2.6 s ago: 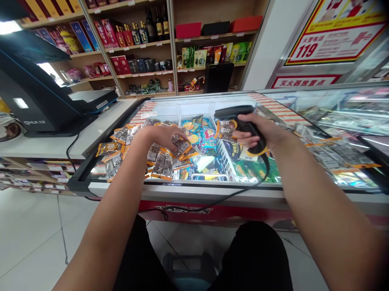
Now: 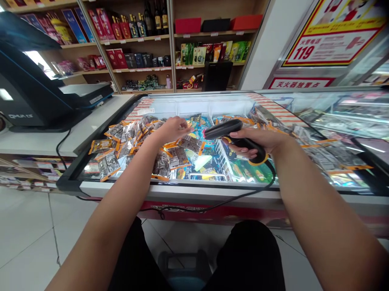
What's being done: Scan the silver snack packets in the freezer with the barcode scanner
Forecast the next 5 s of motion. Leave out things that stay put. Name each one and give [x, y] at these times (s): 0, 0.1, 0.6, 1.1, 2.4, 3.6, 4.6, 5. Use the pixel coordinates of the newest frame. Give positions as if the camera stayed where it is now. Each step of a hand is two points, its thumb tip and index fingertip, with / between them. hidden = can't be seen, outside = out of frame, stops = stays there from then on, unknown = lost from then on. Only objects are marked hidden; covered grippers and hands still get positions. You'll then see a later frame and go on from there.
black and yellow barcode scanner: [234, 133] [231, 138] [232, 139] [239, 123] [232, 126] [242, 118] [232, 131] [231, 132]
silver snack packet with orange edges: [190, 142] [192, 143] [193, 147] [225, 132] hidden hidden hidden hidden
silver snack packet with orange edges: hidden hidden hidden hidden [190, 134] [200, 137] hidden hidden
left hand: [192, 133]/[186, 134] [193, 145]/[190, 137] [185, 150]/[195, 144] [192, 137]/[200, 130] [187, 146]/[193, 136] [196, 139]/[194, 130] [181, 140]/[197, 140] [190, 143]/[194, 136]
right hand: [226, 137]/[229, 144] [223, 141]/[230, 146] [224, 144]/[231, 149] [232, 119]/[241, 130] [225, 123]/[238, 136] [232, 115]/[240, 125] [223, 133]/[232, 140] [221, 135]/[230, 141]

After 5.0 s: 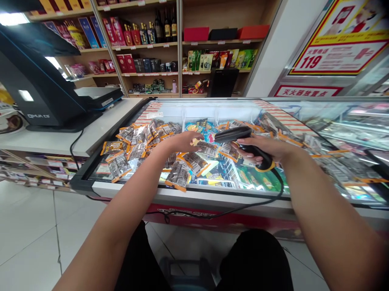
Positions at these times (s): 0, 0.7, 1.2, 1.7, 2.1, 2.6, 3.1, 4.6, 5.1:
black and yellow barcode scanner: [243, 139] [241, 139] [241, 139] [241, 140] [241, 139] [257, 122] [260, 122] [240, 145] [252, 127]
silver snack packet with orange edges: [207, 150] [201, 140] [202, 144] [199, 142] [199, 142] [216, 148] [222, 139] hidden hidden
silver snack packet with orange edges: [195, 163] [195, 163] [195, 163] [195, 163] [195, 163] [195, 163] [195, 163] [197, 149] [221, 147]
left hand: [200, 148]/[203, 141] [195, 141]/[192, 138] [192, 145]/[198, 145] [197, 144]/[199, 136] [196, 145]/[198, 135] [224, 159]/[221, 142] [224, 152]/[218, 129] [200, 158]/[198, 142] [217, 159]/[225, 138]
right hand: [233, 142]/[241, 148] [232, 142]/[238, 147] [232, 142]/[240, 149] [232, 143]/[239, 150] [232, 143]/[239, 149] [247, 118]/[252, 126] [248, 118]/[254, 125] [230, 148]/[240, 153] [240, 122]/[249, 131]

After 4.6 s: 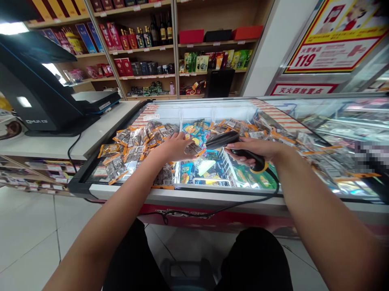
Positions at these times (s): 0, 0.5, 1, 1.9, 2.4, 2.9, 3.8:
black and yellow barcode scanner: [233, 144] [244, 126] [242, 128] [232, 143] [231, 144] [231, 143] [239, 130]
silver snack packet with orange edges: [193, 150] [216, 146] [218, 143] hidden hidden hidden hidden
silver snack packet with orange edges: hidden hidden [171, 150] [190, 150] [191, 147] [191, 148] [210, 142]
left hand: [196, 158]/[194, 143] [213, 158]/[220, 138] [174, 159]/[176, 150] [185, 151]/[193, 147] [187, 149]/[184, 148] [187, 154]/[191, 146] [206, 149]/[210, 136]
right hand: [223, 147]/[233, 152] [232, 122]/[242, 131] [229, 126]/[237, 133] [222, 146]/[232, 149] [222, 147]/[232, 150] [222, 147]/[231, 150] [226, 128]/[235, 136]

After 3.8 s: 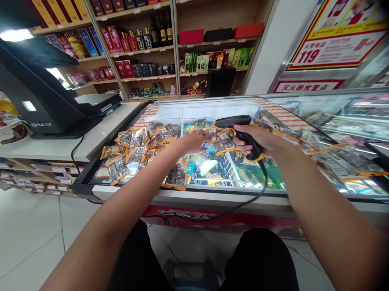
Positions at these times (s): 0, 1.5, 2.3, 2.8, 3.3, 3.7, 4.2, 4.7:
black and yellow barcode scanner: [240, 129] [232, 143] [235, 136] [234, 137] [230, 154] [230, 156] [232, 157] [239, 130]
silver snack packet with orange edges: hidden [189, 151] [202, 150] [202, 150] hidden hidden hidden hidden
silver snack packet with orange edges: hidden hidden [160, 156] [183, 160] [190, 170] [191, 169] [191, 169] [209, 146]
left hand: [207, 149]/[212, 136] [187, 143]/[175, 144] [165, 151]/[165, 148] [189, 152]/[186, 147] [187, 177]/[191, 169] [188, 176]/[191, 170] [187, 177]/[189, 171] [201, 156]/[206, 152]
right hand: [227, 128]/[236, 135] [222, 147]/[231, 150] [222, 135]/[234, 142] [222, 138]/[233, 145] [223, 161]/[231, 163] [224, 163]/[237, 164] [226, 167]/[243, 167] [227, 129]/[235, 135]

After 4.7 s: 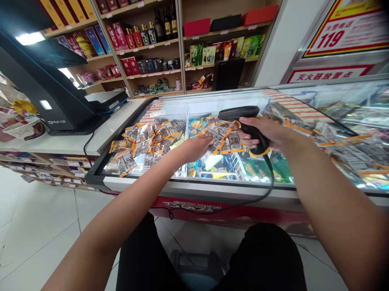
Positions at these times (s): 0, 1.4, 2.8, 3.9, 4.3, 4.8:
black and yellow barcode scanner: [245, 122] [243, 125] [233, 138] [238, 129] stops
silver snack packet with orange edges: hidden [172, 130] [192, 142] [202, 137] stops
silver snack packet with orange edges: hidden hidden hidden hidden [171, 136] [184, 134]
left hand: [206, 150]/[211, 146] [168, 139]/[172, 132] [189, 142]/[184, 137] [173, 146]/[174, 138] [167, 142]/[169, 142] [178, 119]/[183, 119]
right hand: [232, 121]/[241, 128] [230, 124]/[238, 129] [224, 142]/[235, 147] [226, 130]/[234, 133] stops

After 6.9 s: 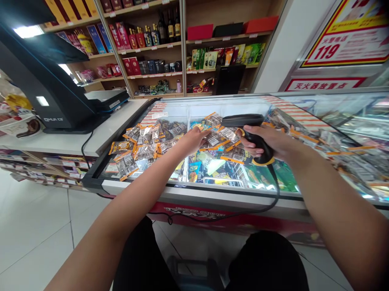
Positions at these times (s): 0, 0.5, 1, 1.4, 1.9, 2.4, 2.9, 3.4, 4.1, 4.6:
black and yellow barcode scanner: [250, 130] [249, 130] [245, 139] [245, 138] [245, 143] [243, 146] [245, 147] [245, 151] [248, 134] [248, 134]
silver snack packet with orange edges: hidden [175, 142] [197, 140] [199, 142] [205, 159] [202, 155] [200, 167] [194, 161] [213, 142] [214, 143]
left hand: [203, 141]/[211, 132] [174, 150]/[176, 143] [192, 134]/[193, 133] [195, 136]/[197, 127] [197, 157]/[205, 153] [200, 158]/[205, 156] [194, 171]/[201, 161] [193, 166]/[193, 155] [205, 147]/[214, 136] [181, 133]/[174, 122]
right hand: [236, 128]/[244, 136] [237, 129]/[246, 139] [237, 142]/[249, 153] [236, 141]/[246, 149] [237, 147]/[247, 155] [236, 152]/[246, 156] [239, 154]/[250, 157] [239, 157]/[249, 162] [239, 134]/[248, 142] [240, 134]/[244, 142]

